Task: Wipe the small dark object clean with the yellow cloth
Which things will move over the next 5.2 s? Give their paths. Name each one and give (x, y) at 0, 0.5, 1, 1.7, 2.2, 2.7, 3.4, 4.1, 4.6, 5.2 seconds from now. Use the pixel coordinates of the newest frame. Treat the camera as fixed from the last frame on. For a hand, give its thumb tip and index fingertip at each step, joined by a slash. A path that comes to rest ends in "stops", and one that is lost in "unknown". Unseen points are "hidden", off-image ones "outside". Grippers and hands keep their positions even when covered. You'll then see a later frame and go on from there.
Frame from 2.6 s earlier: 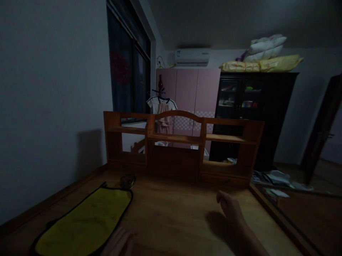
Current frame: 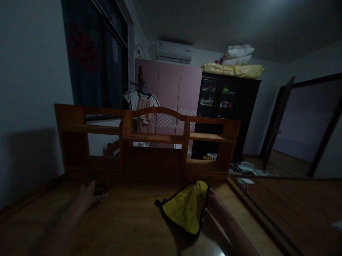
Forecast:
yellow cloth with black trim: (186, 207) (194, 196) (190, 207) (184, 201) (186, 213) (185, 205) (185, 206) (175, 199) stops
small dark round glass dish: hidden (128, 173) (178, 201) (183, 212) (184, 210) (181, 203) (181, 205) (184, 212) stops
right hand: (204, 195)/(202, 187) (209, 193)/(209, 181) (200, 200)/(195, 190) (188, 209)/(186, 197) (187, 205)/(186, 200) (193, 194)/(186, 190) (190, 197)/(187, 193) (187, 208)/(185, 199) stops

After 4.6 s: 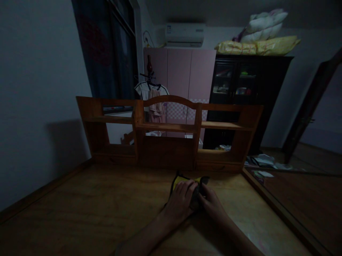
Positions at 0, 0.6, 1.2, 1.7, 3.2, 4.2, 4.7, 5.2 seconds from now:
left hand: (197, 205)/(198, 184) (199, 208)/(198, 184) (199, 208)/(199, 184) (201, 211)/(198, 183) (199, 213)/(197, 184) (197, 208)/(197, 184) (193, 206)/(200, 184) (192, 208)/(199, 184)

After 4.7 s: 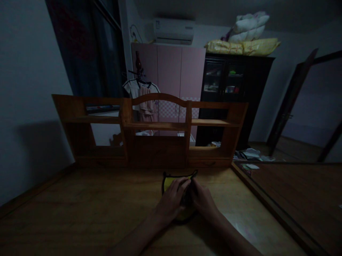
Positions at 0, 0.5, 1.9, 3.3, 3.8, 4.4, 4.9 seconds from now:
yellow cloth with black trim: (172, 184) (176, 181) (180, 204) (181, 213) (176, 215) stops
small dark round glass dish: (187, 195) (187, 195) (182, 189) (184, 191) (185, 193) (185, 193) (182, 189)
left hand: (185, 203)/(191, 181) (184, 205)/(190, 180) (186, 198)/(180, 172) (186, 201)/(186, 176) (184, 201)/(188, 177) (184, 201)/(187, 180) (185, 198)/(182, 177)

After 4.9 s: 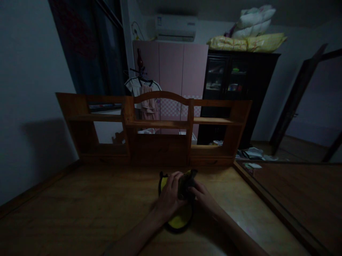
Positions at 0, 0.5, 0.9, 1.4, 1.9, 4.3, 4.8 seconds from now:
yellow cloth with black trim: (180, 213) (181, 213) (182, 213) (179, 213) (177, 212) (179, 203) (180, 204)
small dark round glass dish: (184, 187) (189, 193) (188, 193) (186, 188) (186, 189) stops
left hand: (187, 195)/(184, 175) (180, 199)/(192, 182) (185, 202)/(192, 180) (187, 198)/(187, 176) (187, 197)/(187, 176) unknown

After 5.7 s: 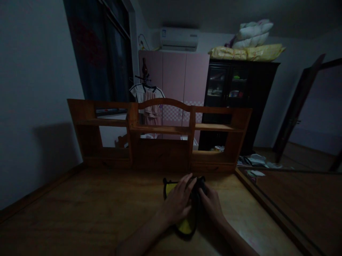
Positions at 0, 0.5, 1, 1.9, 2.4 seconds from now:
yellow cloth with black trim: (184, 217) (180, 221) (180, 228) stops
small dark round glass dish: (194, 191) (188, 192) (192, 195) (189, 196) (188, 196)
left hand: (190, 202)/(196, 181) (191, 204)/(187, 180) (190, 203)/(193, 185) (194, 211)/(191, 183) (195, 212)/(190, 183)
right hand: (198, 187)/(195, 185) (194, 193)/(190, 184) (193, 193)/(190, 187) stops

